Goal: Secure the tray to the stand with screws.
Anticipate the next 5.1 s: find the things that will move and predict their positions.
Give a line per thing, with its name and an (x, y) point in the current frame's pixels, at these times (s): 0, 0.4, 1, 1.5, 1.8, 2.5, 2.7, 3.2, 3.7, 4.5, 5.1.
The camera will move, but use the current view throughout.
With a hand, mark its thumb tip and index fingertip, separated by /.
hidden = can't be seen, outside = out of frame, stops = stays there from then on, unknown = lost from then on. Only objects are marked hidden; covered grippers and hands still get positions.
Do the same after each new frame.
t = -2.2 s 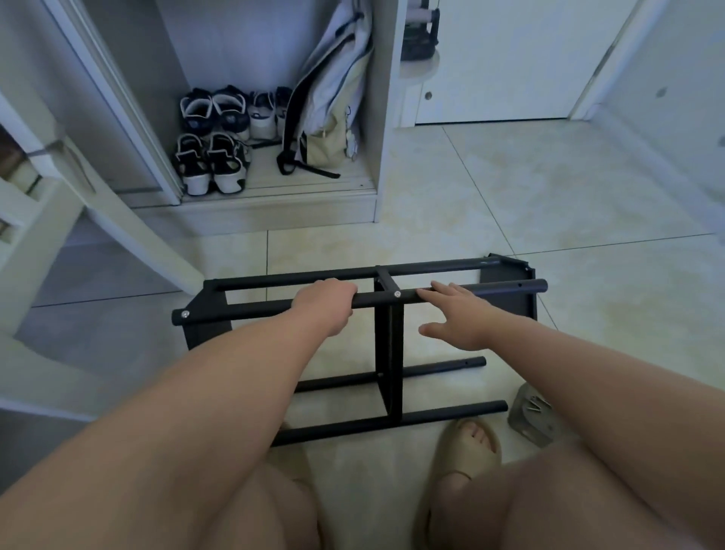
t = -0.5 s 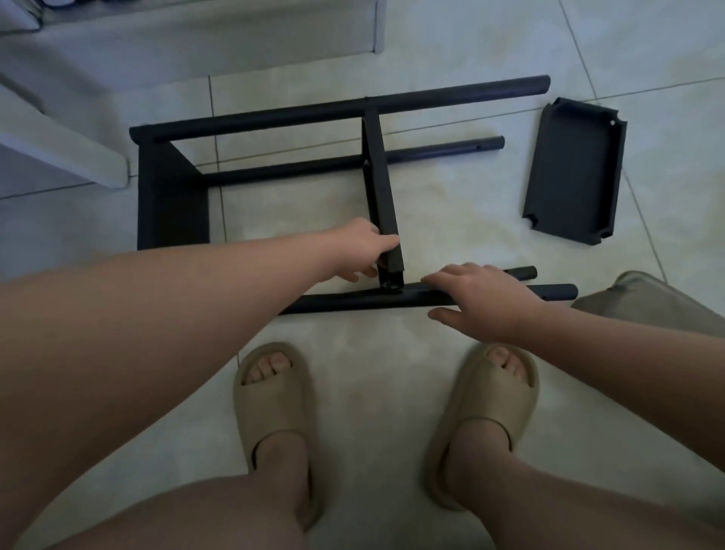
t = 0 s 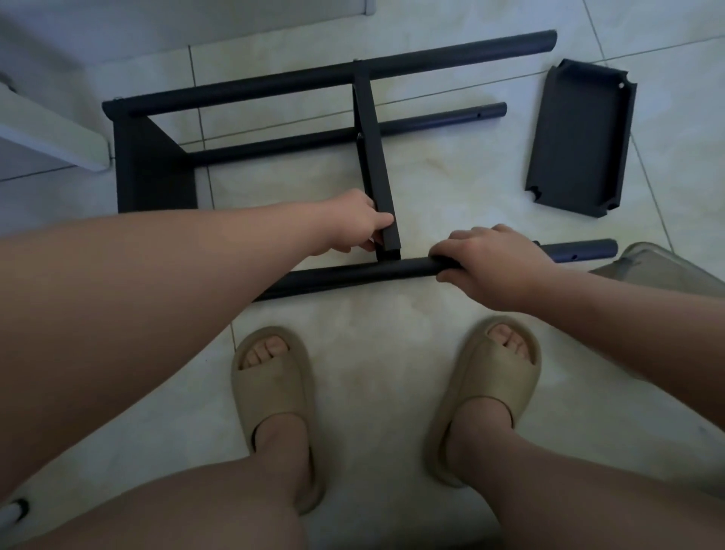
silver screw: hidden hidden hidden hidden hidden hidden (705, 246) (533, 243) (407, 240) (393, 265) (391, 261)
left hand: (389, 216)/(387, 232) (386, 213)/(383, 232) (531, 261)/(506, 227) (603, 321)/(575, 301) (590, 316)/(592, 323) (562, 290)/(556, 295) (514, 271)/(501, 269) (370, 225)/(367, 235) (367, 192)/(372, 220) (391, 224)/(377, 253) (392, 224)/(383, 251)
right hand: (438, 268)/(431, 259) (435, 252)/(429, 241) (635, 325)/(621, 264) (619, 340)/(611, 306) (597, 322)/(589, 300) (682, 273)/(679, 270) (688, 237)/(684, 238) (460, 237)/(447, 233) (418, 253)/(416, 246) (406, 282)/(409, 280) (398, 275)/(401, 275)

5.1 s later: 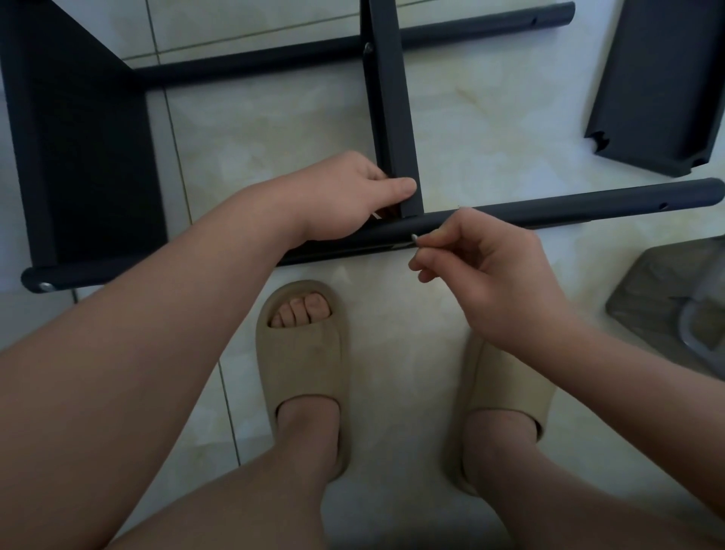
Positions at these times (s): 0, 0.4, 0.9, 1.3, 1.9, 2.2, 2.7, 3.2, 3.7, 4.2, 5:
black metal stand with shelves: (387, 108) (387, 108) (386, 105) (384, 73) (385, 71) (385, 71) (385, 71) (385, 71) (385, 71) (386, 87) (399, 113)
silver screw: (416, 239) (409, 241) (417, 243) (425, 245) (425, 245) (425, 245) (425, 245) (425, 245) (425, 245) (410, 236) (403, 271)
small metal nut: hidden hidden hidden hidden hidden hidden hidden outside (498, 177) hidden hidden
left hand: (415, 180)/(400, 220) (415, 179)/(396, 218) (416, 181)/(393, 212) (435, 112)/(401, 101) outside (707, 307)/(687, 263) (686, 296)/(693, 291) outside/(700, 250) (500, 105)/(538, 159) (382, 118)/(384, 172) (403, 171)/(400, 215)
right hand: (421, 255)/(426, 257) (415, 249)/(423, 254) (406, 231)/(447, 220) (489, 271)/(485, 223) outside (693, 328)/(695, 281) (651, 313)/(631, 291) outside (550, 174)/(534, 139) (404, 242)/(429, 216) (394, 271)/(402, 135)

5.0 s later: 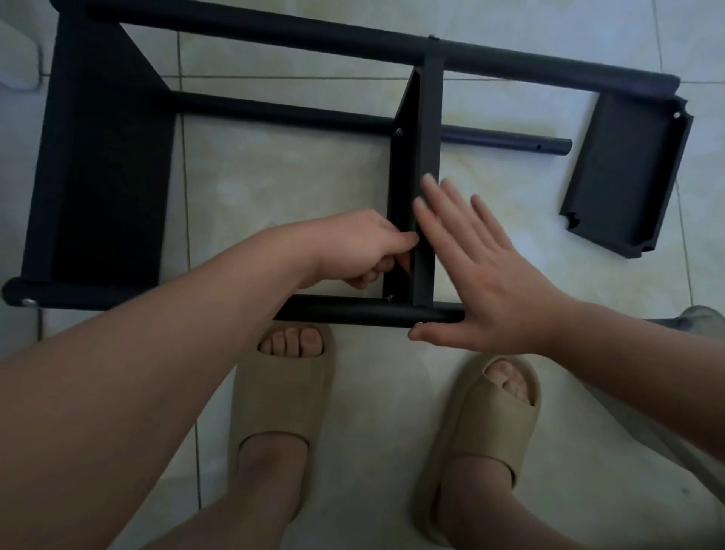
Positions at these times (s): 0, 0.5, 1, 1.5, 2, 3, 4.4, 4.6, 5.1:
left hand: (419, 231)/(412, 270) (363, 257)/(388, 255) (398, 259)/(399, 262) (397, 291)/(405, 294) (404, 290)/(411, 295) (404, 291)/(408, 296) (397, 289)/(408, 296) (405, 288)/(415, 296) (405, 290)/(414, 297)

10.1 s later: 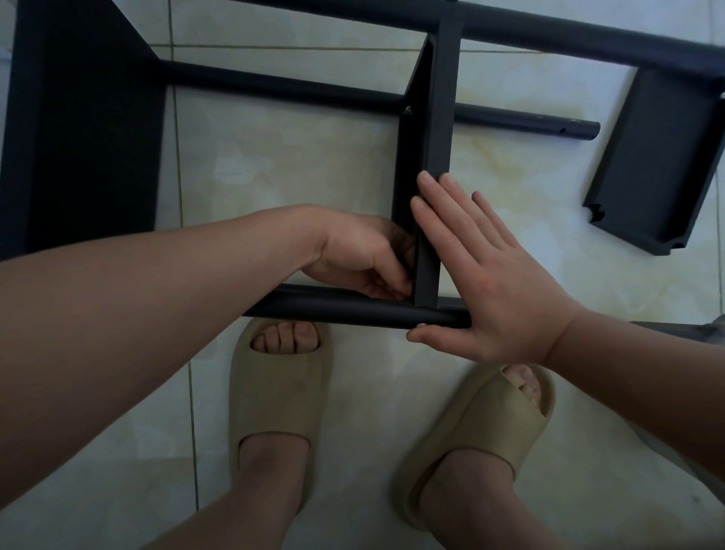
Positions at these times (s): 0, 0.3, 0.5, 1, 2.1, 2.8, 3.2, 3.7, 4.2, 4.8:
left hand: (405, 297)/(427, 291) (413, 292)/(424, 300) (411, 289)/(419, 293) (408, 290)/(422, 291) (406, 287)/(414, 296) (408, 290)/(414, 298) (403, 291)/(415, 295) (407, 294)/(416, 296) stops

